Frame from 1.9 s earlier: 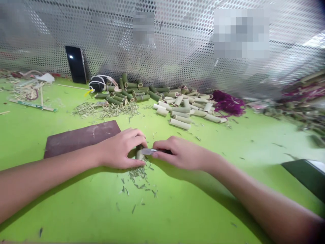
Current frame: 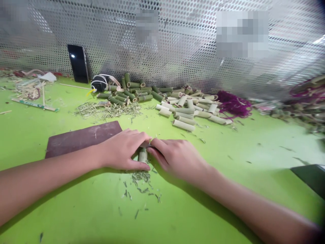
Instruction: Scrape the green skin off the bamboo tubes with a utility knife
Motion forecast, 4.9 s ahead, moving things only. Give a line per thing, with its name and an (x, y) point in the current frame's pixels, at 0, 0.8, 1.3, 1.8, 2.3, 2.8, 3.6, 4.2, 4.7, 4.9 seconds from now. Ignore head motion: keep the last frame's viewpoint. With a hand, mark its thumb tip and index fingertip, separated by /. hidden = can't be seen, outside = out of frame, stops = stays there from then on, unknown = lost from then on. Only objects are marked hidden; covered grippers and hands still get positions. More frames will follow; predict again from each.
utility knife: (152, 147) (154, 151) (153, 145) (151, 146) (157, 152) (151, 146) (153, 154) (152, 146) stops
left hand: (153, 171)/(149, 147) (153, 170)/(144, 152) (150, 167)/(151, 138) (148, 166)/(146, 144) (149, 166)/(144, 145) (148, 167)/(150, 141) (148, 167)/(142, 154) (149, 167)/(151, 141) (149, 167)/(151, 140) (150, 166)/(148, 144)
right hand: (149, 148)/(152, 153) (150, 152)/(155, 159) (151, 146)/(153, 150) (148, 147)/(150, 151) (151, 152)/(159, 161) (149, 147)/(149, 151) (148, 155)/(154, 162) (150, 147)/(150, 150) (148, 148)/(153, 154) (148, 148)/(153, 154)

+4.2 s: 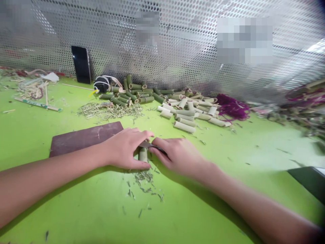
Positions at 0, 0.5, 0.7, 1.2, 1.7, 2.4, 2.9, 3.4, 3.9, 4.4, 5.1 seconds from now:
utility knife: (153, 147) (152, 147) (153, 147) (153, 146) (160, 154) (154, 146) (152, 149) (154, 148) (154, 147) (155, 152) (153, 147)
left hand: (151, 167)/(153, 142) (152, 167)/(153, 141) (152, 166)/(150, 145) (153, 167)/(145, 149) (152, 166)/(150, 151) (151, 168)/(153, 140) (154, 167)/(143, 151) (151, 167)/(149, 141) (154, 168)/(144, 148) (152, 168)/(146, 144) (153, 169)/(143, 150)
right hand: (152, 148)/(151, 151) (150, 149)/(154, 155) (150, 149)/(154, 155) (149, 149)/(155, 154) (153, 153)/(157, 160) (151, 148)/(154, 152) (149, 151)/(154, 157) (152, 148)/(155, 154) (149, 149)/(153, 154) (152, 151)/(157, 158) (149, 149)/(152, 154)

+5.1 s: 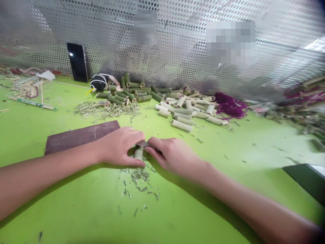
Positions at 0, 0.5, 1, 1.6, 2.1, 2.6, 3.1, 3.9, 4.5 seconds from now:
left hand: (150, 167)/(140, 149) (148, 164)/(147, 140) (149, 165)/(142, 145) (149, 163)/(146, 137) (150, 165)/(145, 142) (152, 163)/(141, 148) (149, 163)/(149, 139) (150, 164)/(146, 143) (149, 162)/(147, 142)

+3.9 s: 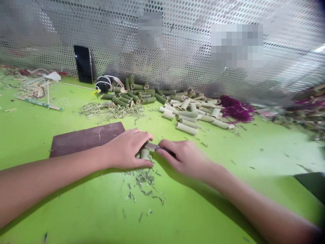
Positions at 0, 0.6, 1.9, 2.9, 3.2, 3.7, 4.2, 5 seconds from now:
utility knife: (159, 148) (155, 146) (155, 149) (152, 147) (152, 146) (150, 151) (152, 146) (154, 146)
left hand: (154, 167)/(150, 145) (153, 166)/(151, 145) (156, 168)/(146, 152) (150, 166)/(151, 145) (148, 165)/(150, 144) (147, 165)/(143, 148) (148, 165)/(149, 140) (149, 168)/(154, 140)
right hand: (156, 149)/(158, 156) (153, 148)/(157, 154) (152, 151)/(153, 156) (150, 149)/(151, 153) (149, 149)/(151, 154) (148, 155)/(151, 159) (152, 148)/(156, 153) (151, 148)/(151, 150)

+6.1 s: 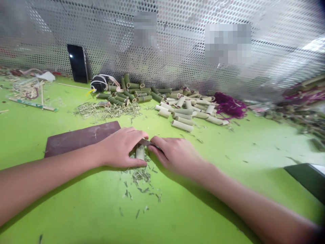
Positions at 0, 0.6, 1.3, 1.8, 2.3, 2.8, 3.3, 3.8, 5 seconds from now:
utility knife: (152, 144) (149, 145) (151, 146) (151, 152) (150, 146) (151, 145) (153, 153) (151, 145) (153, 148)
left hand: (149, 165)/(147, 142) (149, 165)/(141, 148) (149, 165)/(149, 140) (149, 165)/(141, 150) (149, 167)/(149, 140) (147, 163)/(144, 146) (147, 163)/(143, 151) (149, 163)/(144, 146) (149, 164)/(144, 150)
right hand: (150, 147)/(154, 153) (147, 148)/(150, 153) (148, 147)/(148, 149) (148, 153)/(152, 160) (148, 148)/(152, 153) (148, 147)/(152, 153) (148, 153)/(152, 160) (148, 146)/(152, 152) (149, 150)/(151, 155)

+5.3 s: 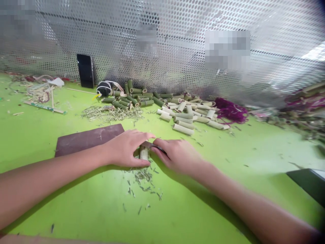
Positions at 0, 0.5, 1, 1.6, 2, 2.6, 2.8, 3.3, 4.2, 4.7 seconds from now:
left hand: (150, 164)/(153, 141) (151, 166)/(146, 146) (151, 165)/(146, 146) (155, 157)/(150, 146) (150, 166)/(146, 142) (149, 166)/(146, 146) (151, 166)/(146, 147) (154, 165)/(146, 150) (154, 166)/(152, 145) (152, 167)/(149, 152)

